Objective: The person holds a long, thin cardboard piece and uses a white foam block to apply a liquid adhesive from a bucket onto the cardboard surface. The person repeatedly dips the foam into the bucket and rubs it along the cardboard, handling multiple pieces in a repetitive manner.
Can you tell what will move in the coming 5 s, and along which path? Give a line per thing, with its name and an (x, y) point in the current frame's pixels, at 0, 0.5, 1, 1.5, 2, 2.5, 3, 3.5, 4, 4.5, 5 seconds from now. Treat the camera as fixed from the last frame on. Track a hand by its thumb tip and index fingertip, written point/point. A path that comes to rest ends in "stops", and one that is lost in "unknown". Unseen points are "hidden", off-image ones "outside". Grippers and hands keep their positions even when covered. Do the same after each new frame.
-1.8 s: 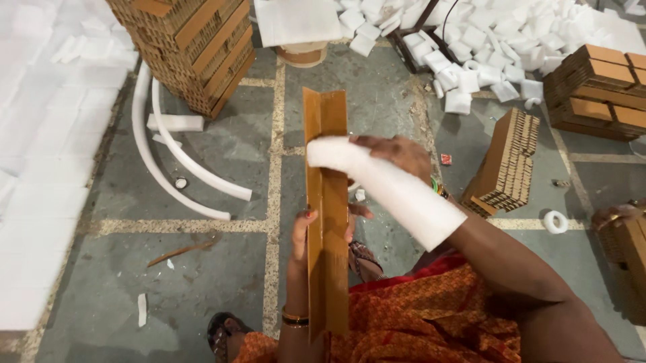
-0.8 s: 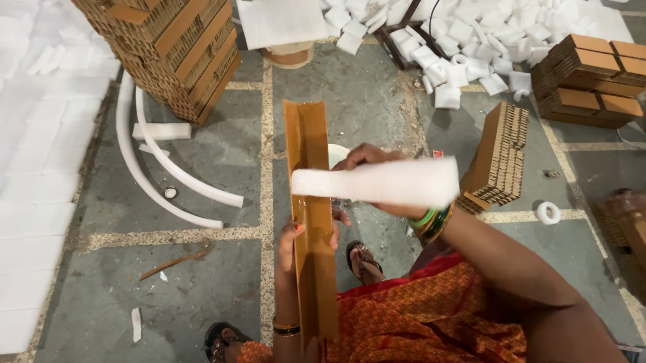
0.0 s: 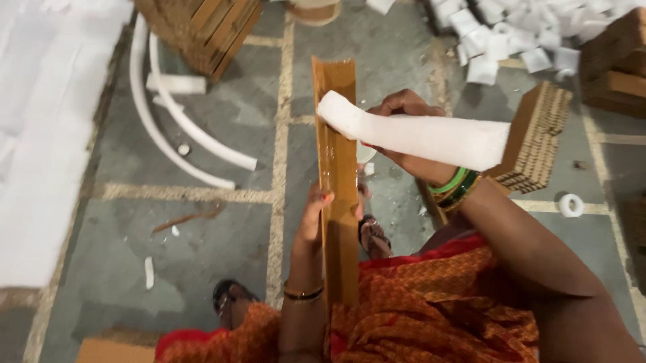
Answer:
long brown cardboard angle strip: (339, 184) (293, 163) (237, 177) (211, 207) (226, 206) (185, 229) (178, 237) (196, 211) (193, 233) (217, 221) (203, 222)
long white foam block: (412, 135) (377, 193) (359, 194) (364, 156) (364, 156) (351, 176) (347, 170) (399, 191) (361, 227) (354, 246) (355, 225)
left hand: (328, 193)/(359, 169) (263, 198)/(319, 140) (258, 216)/(280, 157) (262, 238)/(272, 166) (293, 234)/(294, 173) (229, 257)/(242, 189) (193, 267)/(185, 199) (209, 238)/(202, 172) (224, 243)/(206, 184) (275, 227)/(248, 167) (246, 230)/(220, 173)
right hand: (367, 133)/(377, 113) (343, 192)/(345, 168) (346, 206)/(342, 187) (346, 194)/(340, 179) (335, 206)/(332, 174) (337, 209)/(335, 191) (348, 199)/(349, 185) (364, 209)/(354, 182) (353, 216)/(336, 191) (334, 230)/(321, 208) (354, 209)/(335, 190)

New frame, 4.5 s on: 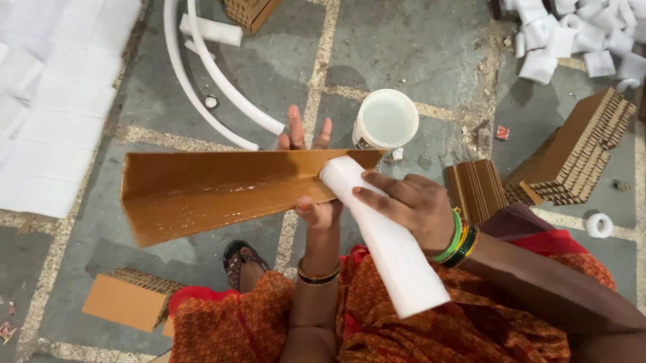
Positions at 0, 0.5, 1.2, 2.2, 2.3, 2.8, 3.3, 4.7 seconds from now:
long brown cardboard angle strip: (247, 185) (233, 183) (273, 146) (284, 213) (301, 212) (301, 181) (275, 201) (248, 147)
long white foam block: (384, 234) (384, 211) (420, 223) (453, 230) (461, 218) (417, 264) (405, 250) (419, 200)
left hand: (307, 201)/(286, 132) (277, 199)/(256, 135) (329, 194)/(319, 121) (348, 240)/(335, 134) (366, 241)/(342, 154) (353, 187)/(345, 136) (345, 237)/(314, 129) (260, 171)/(253, 117)
right hand: (364, 213)/(356, 188) (385, 195)/(370, 171) (385, 200)/(377, 171) (396, 218)/(391, 185) (400, 214)/(396, 179) (391, 238)/(384, 193) (387, 231)/(375, 195) (396, 182)/(388, 157)

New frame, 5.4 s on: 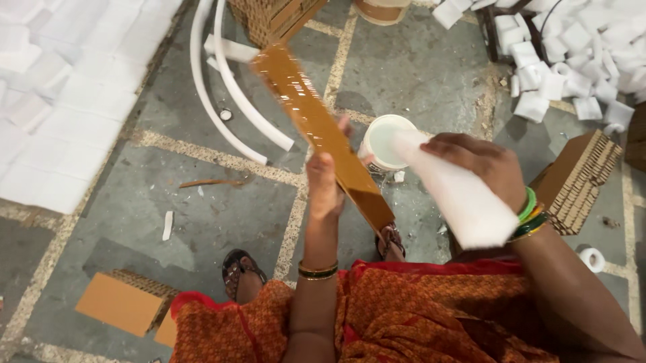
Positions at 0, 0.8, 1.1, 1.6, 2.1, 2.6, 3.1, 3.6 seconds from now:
long brown cardboard angle strip: (325, 139) (402, 169) (385, 164) (385, 160) (367, 160) (372, 156) (378, 150) (288, 133)
long white foam block: (454, 190) (470, 152) (568, 90) (498, 143) (440, 164) (433, 194) (444, 150) (616, 145)
left hand: (327, 156)/(333, 123) (396, 186)/(416, 164) (373, 176)/(400, 144) (383, 184)/(401, 162) (365, 194)/(382, 172) (386, 202)/(385, 155) (392, 209)/(383, 152) (333, 186)/(311, 137)
right hand: (432, 177)/(425, 156) (458, 116)/(467, 104) (504, 108)/(519, 92) (432, 147)/(449, 121) (395, 172)/(396, 148) (394, 171)/(396, 159) (399, 179)/(401, 153) (518, 164)/(536, 141)

